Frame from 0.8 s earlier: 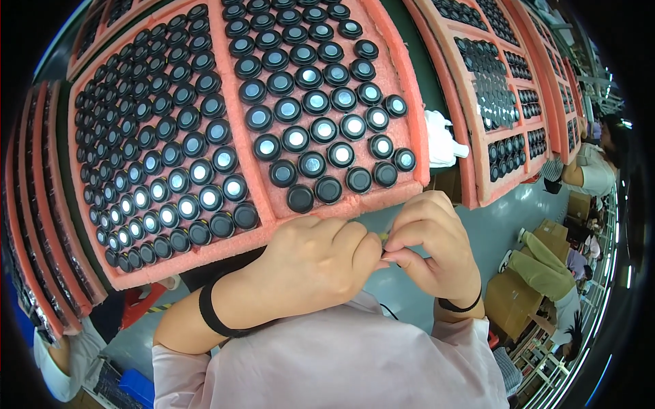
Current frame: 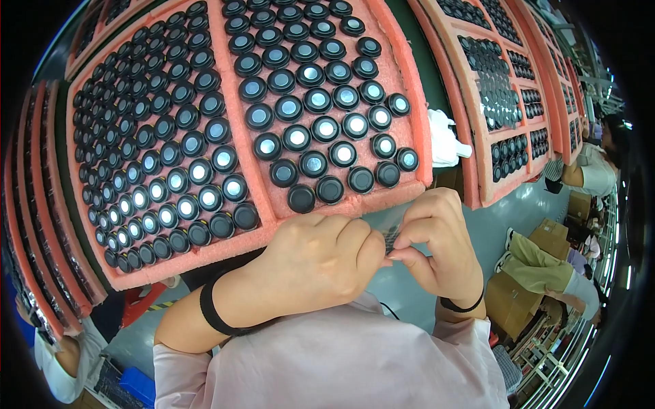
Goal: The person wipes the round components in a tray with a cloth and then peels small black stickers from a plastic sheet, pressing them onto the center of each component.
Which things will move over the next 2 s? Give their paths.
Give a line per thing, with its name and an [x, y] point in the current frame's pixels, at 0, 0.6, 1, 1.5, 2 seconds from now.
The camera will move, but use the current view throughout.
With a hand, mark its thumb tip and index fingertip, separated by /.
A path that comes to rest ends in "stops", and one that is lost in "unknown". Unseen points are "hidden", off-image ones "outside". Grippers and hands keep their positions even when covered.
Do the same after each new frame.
clear plastic sheet of black stickers: [390, 237] [413, 246] [408, 229] stops
small round black sticker: hidden [424, 170] [405, 162] [402, 166] [400, 166]
left hand: [377, 261]/[359, 244] [387, 271]/[386, 239] [386, 254]/[386, 224] [385, 252]/[378, 227] [387, 251]/[378, 228]
right hand: [388, 254]/[399, 241] [426, 176]/[433, 172] [411, 165]/[416, 163] stops

